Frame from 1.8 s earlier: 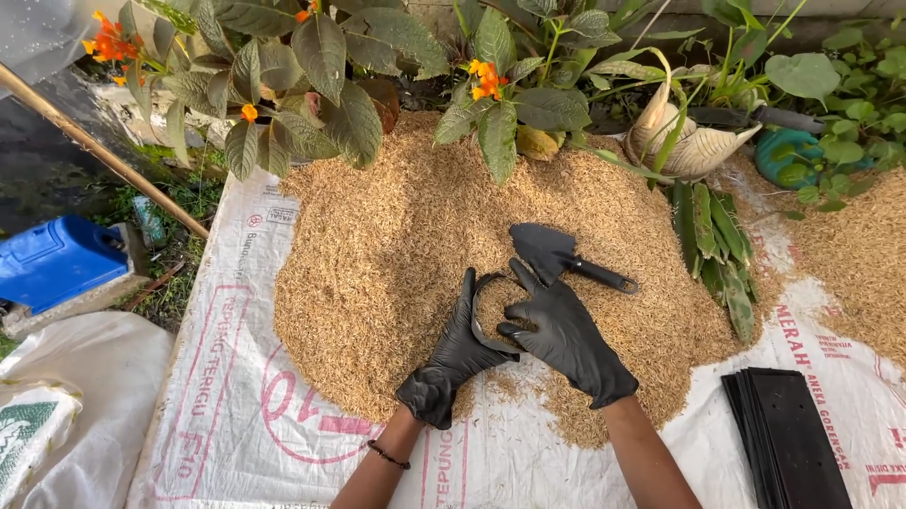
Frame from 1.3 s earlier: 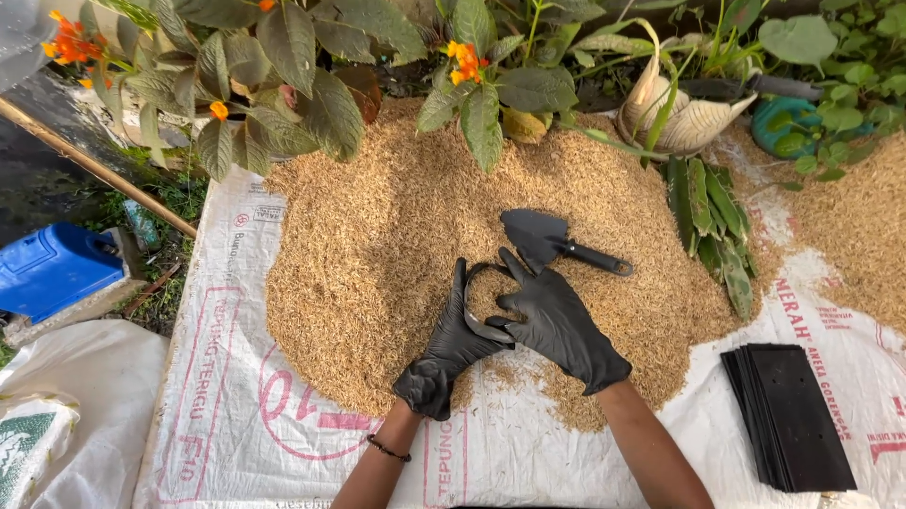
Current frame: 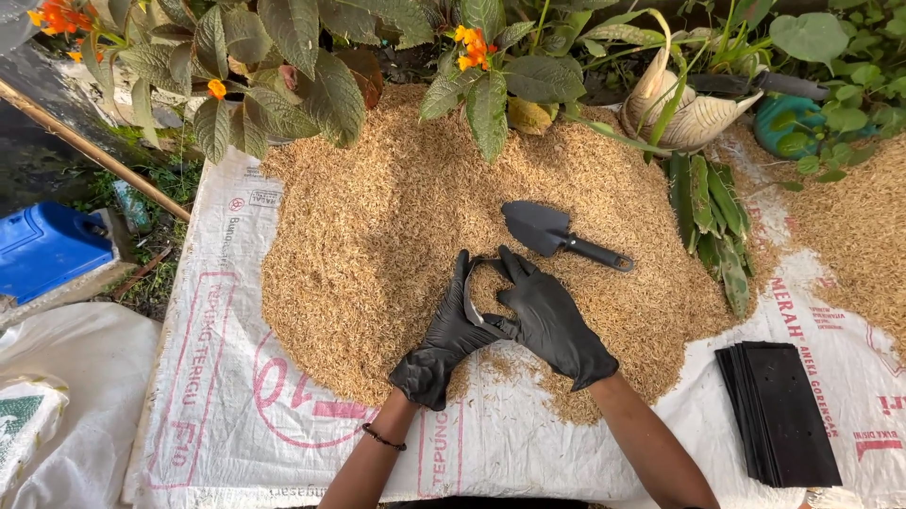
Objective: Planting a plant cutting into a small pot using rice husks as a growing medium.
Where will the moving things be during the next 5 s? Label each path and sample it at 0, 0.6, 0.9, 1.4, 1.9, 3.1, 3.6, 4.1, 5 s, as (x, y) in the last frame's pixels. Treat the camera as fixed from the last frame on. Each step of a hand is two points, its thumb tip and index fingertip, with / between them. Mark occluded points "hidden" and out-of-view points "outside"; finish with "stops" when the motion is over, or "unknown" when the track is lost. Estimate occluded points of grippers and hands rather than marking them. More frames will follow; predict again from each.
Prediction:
left hand: (517, 318)/(483, 254) (509, 345)/(469, 255) (508, 346)/(467, 254) (503, 320)/(469, 251) (505, 351)/(464, 252) (516, 341)/(470, 251) (516, 332)/(470, 254) (524, 340)/(467, 256) (505, 321)/(460, 250)
right hand: (497, 300)/(504, 248) (483, 328)/(507, 301) (479, 327)/(504, 299) (484, 326)/(505, 299) (480, 331)/(498, 296) (488, 319)/(502, 299) (475, 319)/(506, 300) (483, 317)/(506, 294) (481, 322)/(500, 285)

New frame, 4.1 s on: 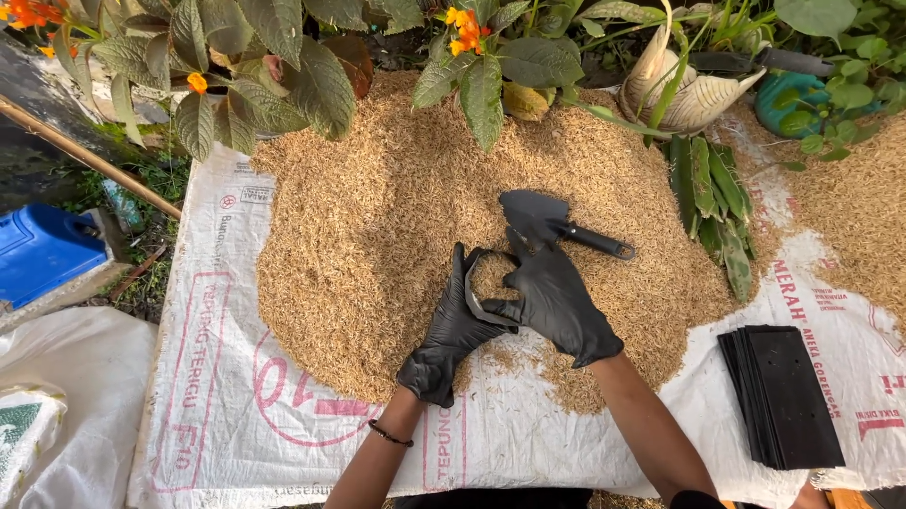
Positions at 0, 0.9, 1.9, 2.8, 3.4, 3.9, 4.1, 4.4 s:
green cactus cutting with roots: hidden hidden hidden hidden (770, 188) (534, 206) (479, 211) (485, 229)
left hand: (524, 333)/(463, 250) (504, 315)/(456, 244) (489, 307)/(485, 297) (489, 326)/(464, 285) (437, 310)/(435, 295) (463, 259)/(469, 225) (487, 226)/(485, 196) (502, 227)/(507, 216)
right hand: (481, 311)/(504, 287) (479, 317)/(498, 278) (484, 298)/(504, 272) (696, 212)/(715, 196) (787, 256)/(784, 246) (558, 284)/(573, 278) (487, 297)/(489, 280) (508, 286)/(510, 264)

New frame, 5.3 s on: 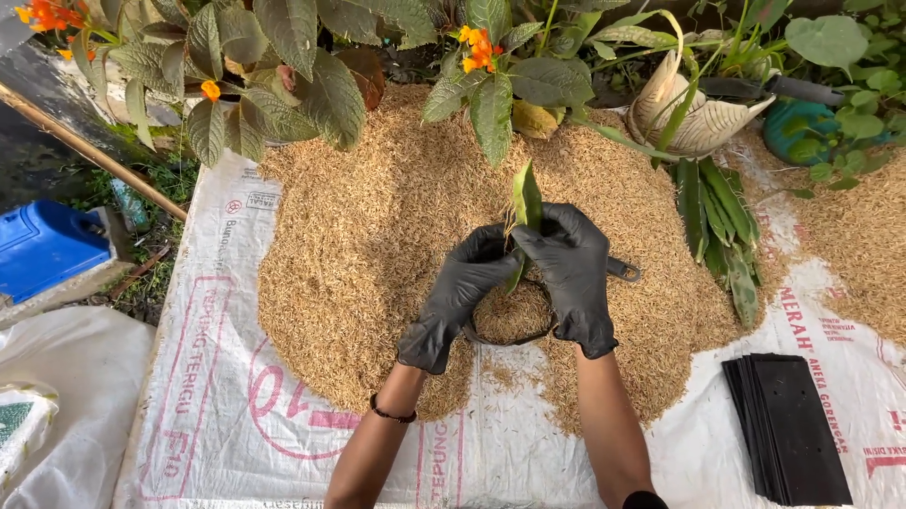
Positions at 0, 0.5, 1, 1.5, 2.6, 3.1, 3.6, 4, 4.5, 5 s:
green cactus cutting with roots: (525, 223) (525, 210) (527, 224) (532, 220) (518, 273) (524, 277) (511, 282) (497, 295) (517, 278) (509, 290)
left hand: (523, 255)/(517, 234) (516, 275)/(507, 244) (515, 268)/(511, 247) (512, 272)/(510, 249) (507, 344)/(466, 244) (508, 358)/(452, 259) (513, 358)/(451, 266) (517, 349)/(452, 264) (523, 337)/(452, 263) (519, 325)/(449, 265)
right hand: (507, 233)/(527, 210) (528, 228)/(541, 210) (515, 232)/(525, 206) (515, 226)/(520, 193) (505, 285)/(506, 275) (511, 288)/(512, 288) (503, 287)/(502, 281) (499, 298)/(487, 276) (507, 295)/(503, 280) (503, 296)/(499, 272)

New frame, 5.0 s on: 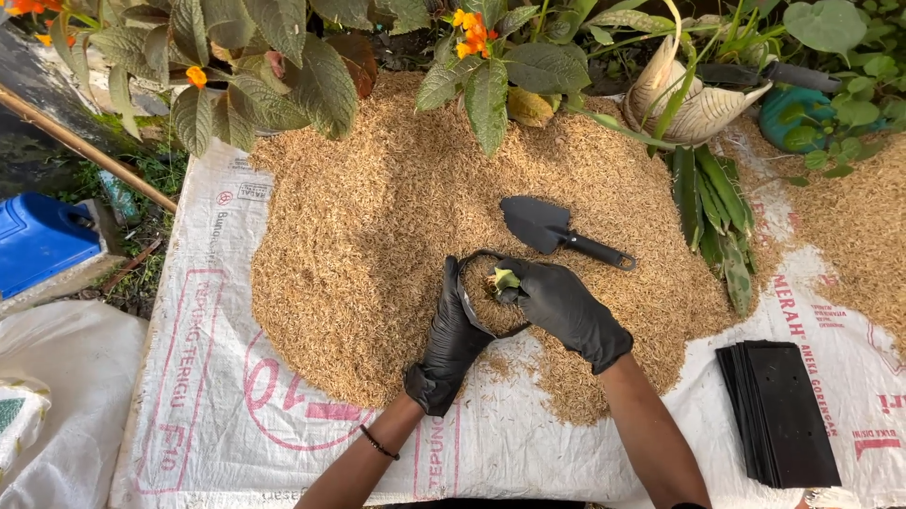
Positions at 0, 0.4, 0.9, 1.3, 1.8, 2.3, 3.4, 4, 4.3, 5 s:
green cactus cutting with roots: (504, 281) (504, 285) (497, 280) (502, 265) (497, 273) (496, 268) (496, 269) (495, 264) (498, 265) (503, 266)
left hand: (514, 316)/(444, 257) (517, 312)/(448, 256) (517, 306)/(447, 250) (510, 297)/(448, 243) (511, 312)/(448, 246) (518, 313)/(447, 249) (502, 297)/(467, 250) (511, 289)/(456, 253) (518, 300)/(454, 253) (494, 313)/(479, 288)
right hand: (498, 288)/(494, 263) (495, 293)/(490, 267) (494, 287)/(484, 260) (500, 280)/(493, 260) (495, 279)/(486, 266) (491, 283)/(486, 270) (482, 291)/(483, 275) (493, 284)/(486, 270) (485, 285)/(483, 271) (505, 257)/(504, 221)

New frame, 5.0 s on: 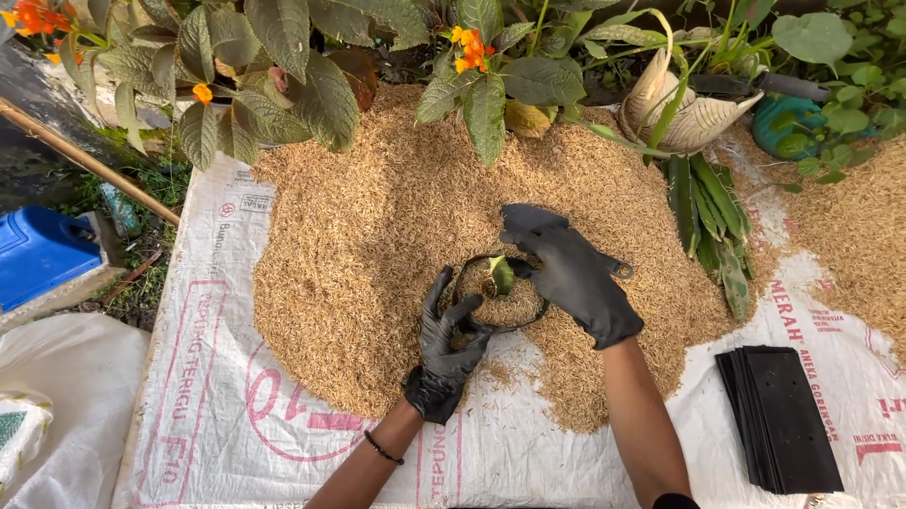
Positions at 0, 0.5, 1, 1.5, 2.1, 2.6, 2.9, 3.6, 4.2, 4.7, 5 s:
black hand trowel: (565, 242) (566, 247) (561, 218) (578, 215) (557, 222) (541, 217) (569, 232) (614, 311) (614, 283) (601, 271) (616, 216)
left hand: (495, 324)/(479, 300) (460, 280)/(462, 274) (478, 240)/(488, 246) (461, 235)/(478, 220) (485, 252)/(494, 238) (487, 267)/(487, 239) (486, 260)/(488, 235) (486, 267)/(492, 245) (499, 267)/(508, 250) (488, 256)/(486, 235) (501, 262)/(501, 246)
right hand: (506, 269)/(504, 233) (578, 267)/(578, 245) (570, 210)/(576, 201) (583, 218)/(595, 211) (563, 223)/(577, 224) (547, 221)/(566, 221) (584, 242)/(599, 239) (645, 310)/(645, 302) (626, 276)/(639, 266) (617, 263)/(634, 252) (611, 226)/(630, 211)

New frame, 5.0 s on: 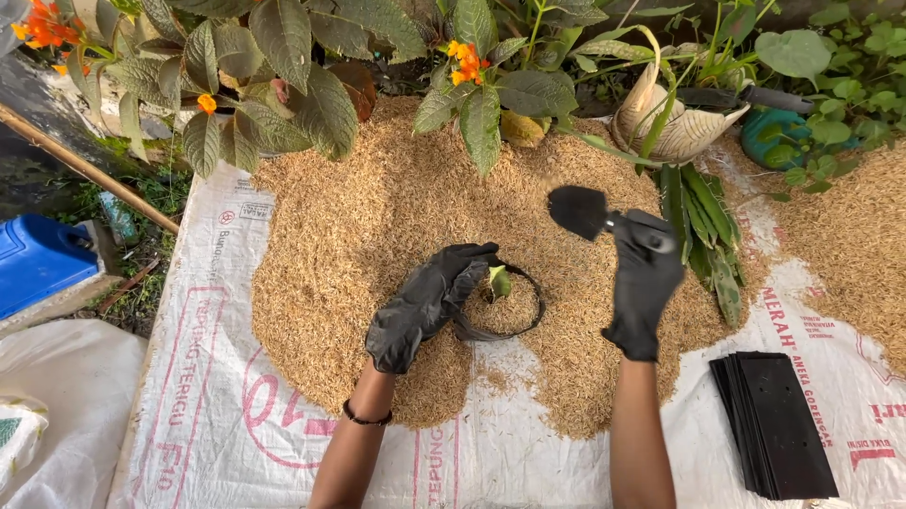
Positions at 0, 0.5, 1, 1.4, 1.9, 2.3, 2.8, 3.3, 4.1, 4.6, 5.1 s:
black hand trowel: (609, 222) (537, 219) (537, 222) (548, 243) (572, 253) (599, 301) (616, 305) (610, 294) (578, 254) (544, 279) (576, 254)
left hand: (496, 266)/(497, 251) (487, 279)/(489, 271) (492, 264)/(497, 259) (454, 250)/(467, 264) (457, 258)/(470, 265) (465, 300)/(476, 293) (492, 319)/(507, 299) (494, 319)/(493, 266) (507, 292)/(509, 262) stops
right hand: (605, 232)/(623, 218) (545, 226)/(560, 217) (550, 236)/(563, 224) (579, 243)/(584, 233) (605, 251)/(601, 244) (646, 282)/(635, 290) (644, 291)/(642, 288) (634, 291)/(643, 277) (620, 274)/(612, 267) (540, 299)/(546, 285) (558, 285)/(559, 258)

